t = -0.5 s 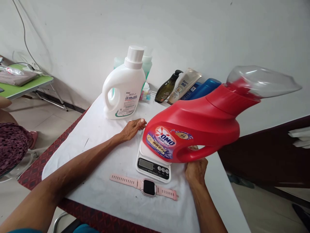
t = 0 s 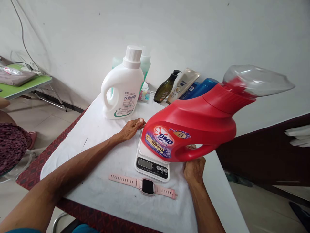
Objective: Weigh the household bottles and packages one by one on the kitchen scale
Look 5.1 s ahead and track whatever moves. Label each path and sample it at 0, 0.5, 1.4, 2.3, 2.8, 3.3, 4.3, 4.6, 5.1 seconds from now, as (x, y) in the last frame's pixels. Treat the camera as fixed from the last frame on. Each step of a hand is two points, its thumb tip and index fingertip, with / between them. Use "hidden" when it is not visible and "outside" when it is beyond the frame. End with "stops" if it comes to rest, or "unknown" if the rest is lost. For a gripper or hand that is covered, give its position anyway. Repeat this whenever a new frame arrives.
red OMO detergent jug: (194, 127) (183, 111) (169, 91) (157, 96) stops
dark olive pump bottle: (165, 89) (165, 89) (165, 89) (165, 89) hidden hidden (170, 130) stops

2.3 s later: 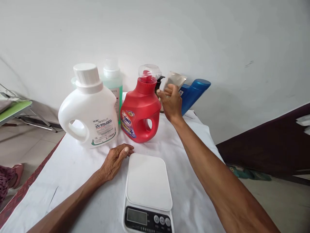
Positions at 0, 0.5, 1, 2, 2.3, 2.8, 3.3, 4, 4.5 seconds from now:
dark olive pump bottle: (158, 83) hidden hidden (158, 168) (158, 168) (158, 168) (159, 167) (99, 146) (100, 144)
left hand: (128, 146)/(134, 151) (126, 147)/(133, 154) (125, 151)/(131, 157) (125, 155)/(128, 160) (125, 156)/(128, 161) (127, 158)/(130, 159) (170, 219)/(157, 169) (108, 162)/(99, 152) (114, 170)/(85, 150)

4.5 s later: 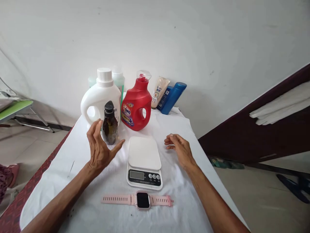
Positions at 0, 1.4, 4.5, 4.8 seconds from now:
blue plastic bottle: (171, 98) (187, 118) (166, 139) (149, 151)
left hand: (123, 140)/(106, 121) (131, 147)/(132, 138) (166, 146)/(153, 131) (143, 166)/(123, 144)
right hand: (169, 132)/(167, 138) (183, 114)/(194, 115) unknown

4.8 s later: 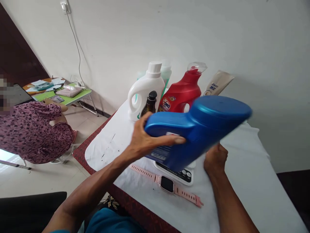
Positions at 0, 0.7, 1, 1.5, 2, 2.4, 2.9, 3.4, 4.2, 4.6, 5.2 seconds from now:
blue plastic bottle: (189, 133) (129, 111) (129, 111) (125, 113) (131, 113) (132, 110) (131, 110) stops
beige Rejoice conditioner tube: (217, 85) (217, 85) (217, 85) (220, 84) (228, 97) (243, 119) (203, 125) (205, 126) (205, 127) (203, 124) (142, 118)
left hand: (182, 137)/(164, 122) (131, 109)/(121, 110) (130, 110)/(121, 107) (128, 118)/(121, 118) (131, 118)/(122, 116) (132, 116)/(122, 109) (128, 114)/(120, 108) (125, 119)/(112, 102) (153, 138)/(151, 142) (133, 122)/(138, 129) (121, 121)/(130, 125)

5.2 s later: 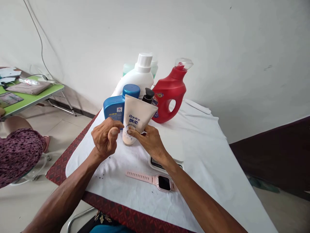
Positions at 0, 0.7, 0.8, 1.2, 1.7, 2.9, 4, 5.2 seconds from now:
red OMO detergent jug: (169, 96) (169, 97) (168, 97) (169, 96) (217, 92) (209, 124) (204, 123) (201, 87)
left hand: (115, 128)/(125, 130) (165, 176)/(156, 139) (165, 177)/(157, 138) (166, 175)/(161, 136) (166, 175)/(161, 138) (163, 172)/(157, 135) (160, 169)/(157, 135) (154, 182)/(155, 172)
right hand: (127, 129)/(128, 129) (171, 99)/(181, 97) (167, 100)/(174, 99) (172, 93)/(179, 104) (221, 92)/(233, 113) unknown

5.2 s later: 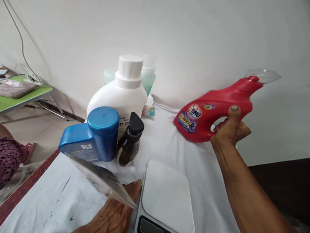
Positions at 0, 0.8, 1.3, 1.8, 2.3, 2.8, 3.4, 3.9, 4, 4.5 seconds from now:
white detergent jug: (120, 102) (120, 102) (116, 102) (117, 102) (132, 106) (197, 139) (235, 159) (243, 162) (251, 160) outside
red OMO detergent jug: (216, 113) (208, 109) stops
right hand: (233, 108)/(228, 122) (218, 100)/(238, 103) (128, 105)/(127, 101) (122, 116)/(125, 99) (136, 116)/(146, 101) (206, 145)/(216, 128) (262, 170)/outside (194, 127)/(188, 135) (209, 125)/(194, 133) outside

